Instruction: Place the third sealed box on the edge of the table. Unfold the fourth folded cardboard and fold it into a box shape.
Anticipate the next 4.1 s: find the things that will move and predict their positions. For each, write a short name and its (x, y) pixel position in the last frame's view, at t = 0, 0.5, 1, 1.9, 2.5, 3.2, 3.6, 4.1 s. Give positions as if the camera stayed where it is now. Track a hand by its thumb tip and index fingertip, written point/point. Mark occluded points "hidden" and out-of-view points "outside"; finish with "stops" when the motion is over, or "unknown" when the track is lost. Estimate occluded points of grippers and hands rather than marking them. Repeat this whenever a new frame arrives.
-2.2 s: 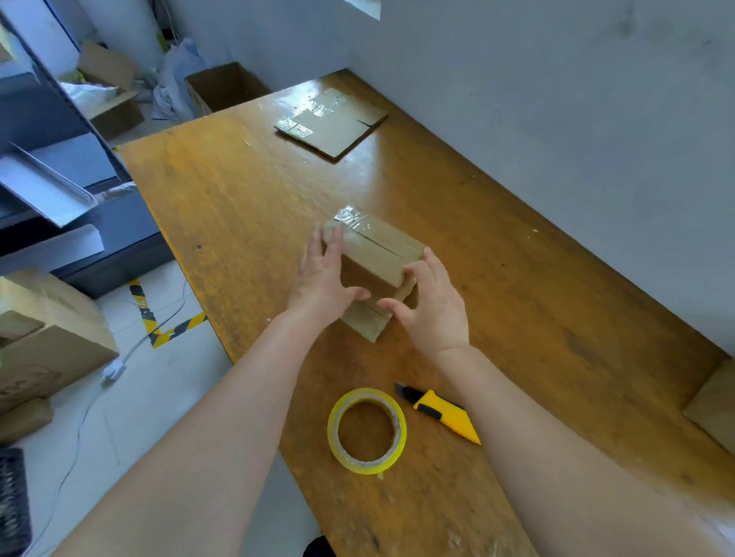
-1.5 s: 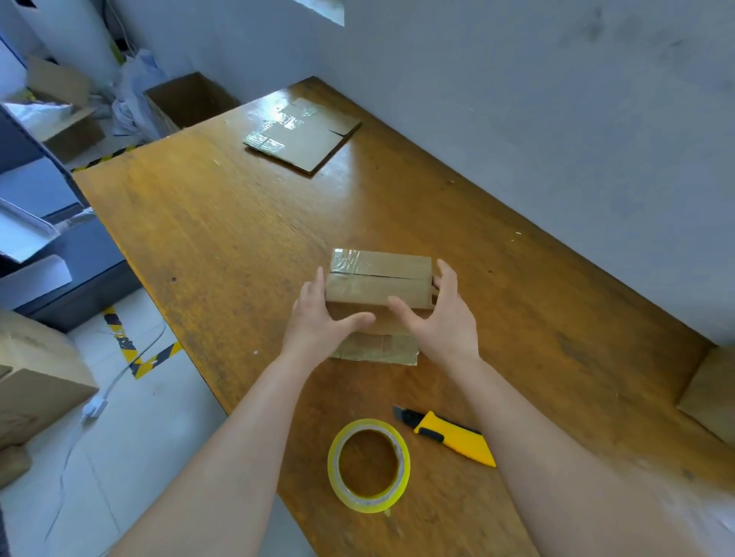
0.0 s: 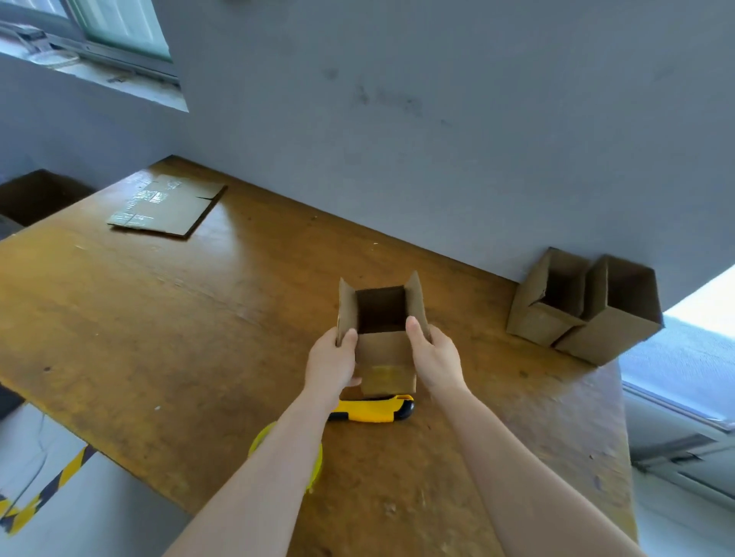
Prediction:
small brown cardboard box: (382, 339) (457, 309) (493, 285) (500, 280) stops
foldable brown cardboard carton: (168, 204) (168, 204) (168, 204) (168, 204) (168, 204) (168, 204) (168, 204) (149, 193)
left hand: (350, 327)/(348, 326) (432, 317)/(422, 294) (476, 274)/(474, 253) (439, 284)/(440, 262) (227, 334)/(235, 319) (46, 278)/(56, 272) (50, 239)/(63, 236) (99, 221)/(108, 216)
right hand: (410, 314)/(417, 320) (488, 337)/(506, 306) (520, 288)/(535, 265) (494, 300)/(510, 276) (319, 344)/(327, 313) (136, 283)/(155, 267) (140, 242)/(156, 230) (161, 224)/(178, 217)

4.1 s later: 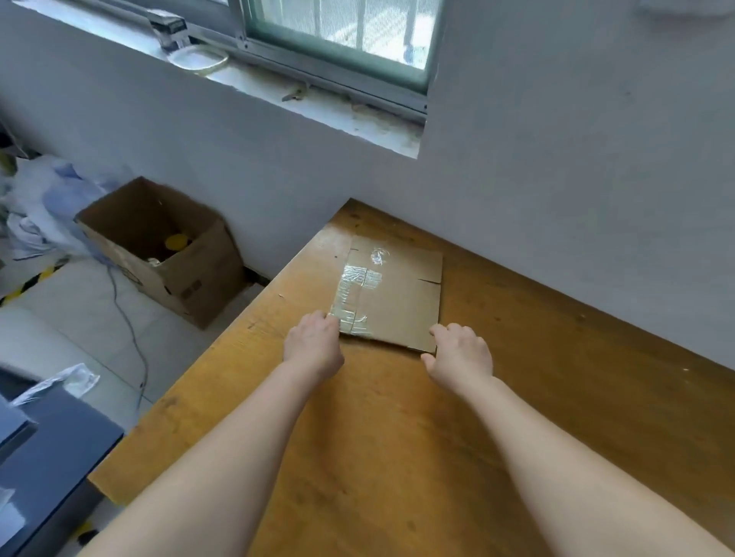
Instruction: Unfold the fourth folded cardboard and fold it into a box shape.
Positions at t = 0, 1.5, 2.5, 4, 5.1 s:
foldable brown cardboard carton: (389, 293) (557, 482) outside outside outside
left hand: (334, 339)/(335, 324) outside outside outside outside
right hand: (422, 348)/(431, 330) outside unknown

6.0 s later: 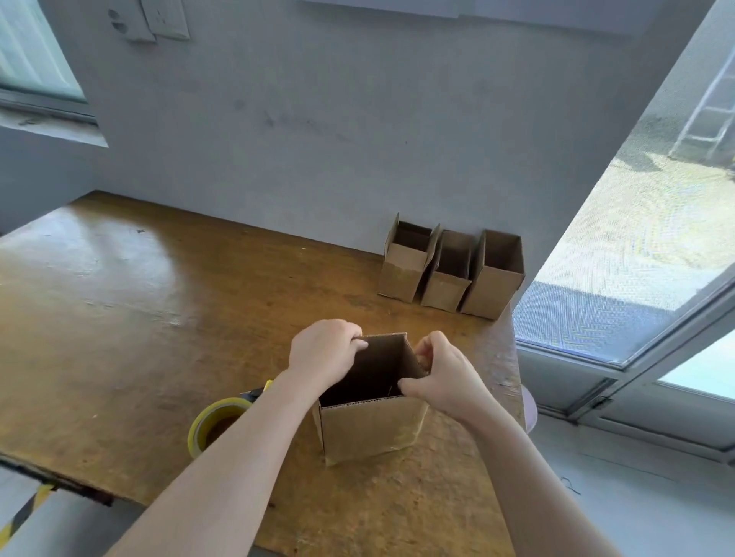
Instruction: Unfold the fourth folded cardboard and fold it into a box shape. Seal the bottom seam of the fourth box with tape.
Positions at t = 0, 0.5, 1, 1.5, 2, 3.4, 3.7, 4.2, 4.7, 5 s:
foldable brown cardboard carton: (370, 402) (366, 405) (363, 402) (366, 401) (363, 395) (357, 407) (353, 409) (354, 410) (355, 414) (359, 414)
yellow tape roll: (219, 427) (219, 427) (219, 427) (219, 427) (219, 427) (219, 427) (219, 427) (228, 431) (309, 336) (332, 343)
left hand: (364, 332)/(352, 350) (367, 336)/(371, 336) (302, 376)/(321, 353) (318, 372)/(327, 367) (321, 365)/(318, 353) (323, 375)/(323, 355) (306, 373)/(314, 355) (225, 449)/(239, 432) (313, 367)/(311, 355) (324, 353)/(331, 341)
right hand: (399, 384)/(415, 358) (381, 385)/(381, 379) (374, 400)/(387, 370) (378, 407)/(379, 356) (371, 407)/(366, 340) (359, 372)/(351, 342) (333, 381)/(337, 376) (332, 384)/(333, 381) (337, 387)/(340, 359) (358, 368)/(354, 333)

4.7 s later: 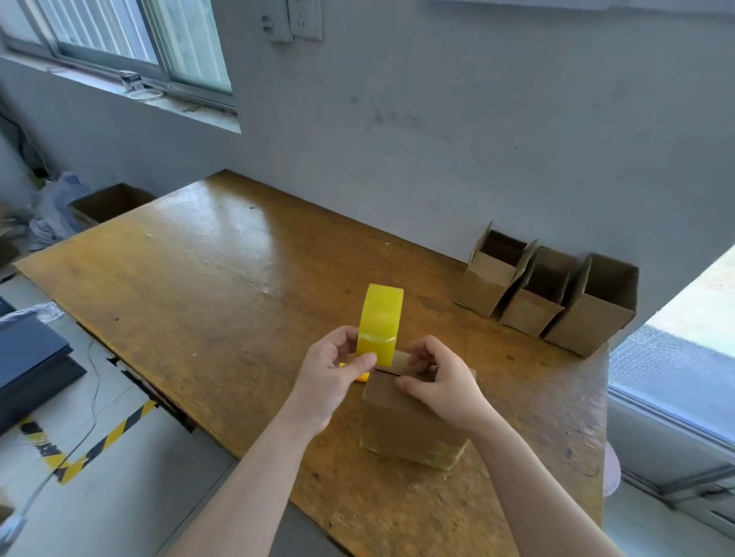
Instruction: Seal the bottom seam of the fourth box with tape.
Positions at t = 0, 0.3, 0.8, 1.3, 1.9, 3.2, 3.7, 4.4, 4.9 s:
yellow tape roll: (380, 326) (402, 338) (425, 353) (434, 356) (427, 357) (427, 333) (423, 352) (412, 362) (418, 375)
left hand: (379, 356)/(379, 345) (391, 345)/(400, 336) (382, 355)/(397, 347) (386, 370)/(395, 366) (385, 343)/(390, 358) (396, 346)/(393, 339) (389, 372)/(395, 369) (369, 336)/(366, 361) (360, 349)/(358, 370)
right hand: (397, 383)/(405, 356) (422, 369)/(424, 334) (441, 331)/(438, 339) (415, 335)/(437, 334) (403, 336)/(431, 332) (414, 353)/(420, 350) (414, 337)/(421, 354) (382, 330)/(402, 350) (389, 323)/(408, 328)

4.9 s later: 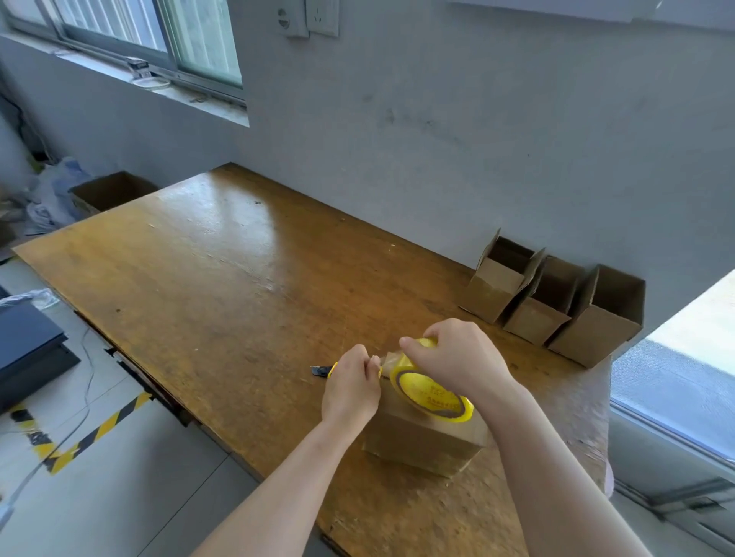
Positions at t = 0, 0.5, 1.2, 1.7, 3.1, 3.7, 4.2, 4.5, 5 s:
foldable brown cardboard carton: (423, 427) (423, 427) (423, 427) (427, 423) (435, 424) (440, 418) (440, 418) (429, 420) (314, 376)
yellow tape roll: (431, 382) (436, 376) (436, 375) (434, 378) (500, 397) (537, 443) (529, 449) (519, 453) (362, 428)
left hand: (368, 352)/(366, 373) (369, 355)/(367, 374) (371, 367)/(371, 388) (364, 383)/(363, 401) (384, 357)/(399, 361) (385, 355)/(397, 357) (418, 373)/(396, 355) (409, 369)/(382, 347) (314, 348)/(280, 329)
right hand: (401, 327)/(418, 333) (404, 331)/(421, 339) (404, 334)/(430, 357) (400, 338)/(420, 353) (471, 351)/(486, 376) (497, 392)/(533, 422) (490, 399)/(530, 428) (480, 400)/(513, 431) (355, 388)/(366, 406)

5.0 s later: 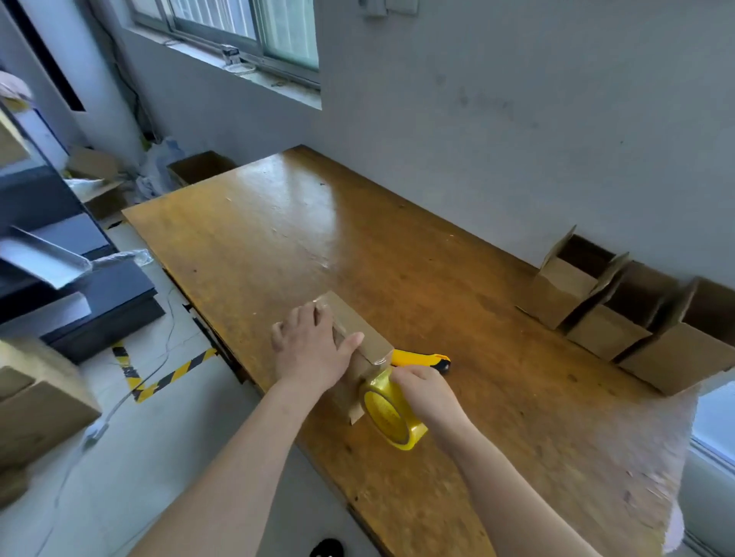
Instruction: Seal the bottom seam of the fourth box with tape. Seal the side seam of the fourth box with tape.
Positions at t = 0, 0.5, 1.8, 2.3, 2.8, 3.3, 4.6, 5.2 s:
foldable brown cardboard carton: (351, 350) (333, 335) (331, 320) stops
yellow tape roll: (393, 409) (369, 414) (363, 407) (354, 403) (348, 398) (340, 400) (341, 414) (339, 411)
yellow and black utility knife: (416, 361) (416, 361) (416, 361) (394, 355) (407, 324) (342, 320) (391, 358) (386, 353)
left hand: (355, 325)/(325, 303) (349, 325)/(327, 296) (342, 374)/(337, 383) (345, 377)/(334, 368) (346, 370)/(335, 362) (354, 368)/(334, 360) (342, 367)/(349, 377) (338, 367)/(347, 374)
right hand: (390, 369)/(400, 388) (355, 369)/(357, 378) (343, 415)/(345, 390) (397, 369)/(397, 344) (392, 338)/(408, 340) (339, 343)/(348, 309) (365, 354)/(377, 353) (383, 346)/(381, 349)

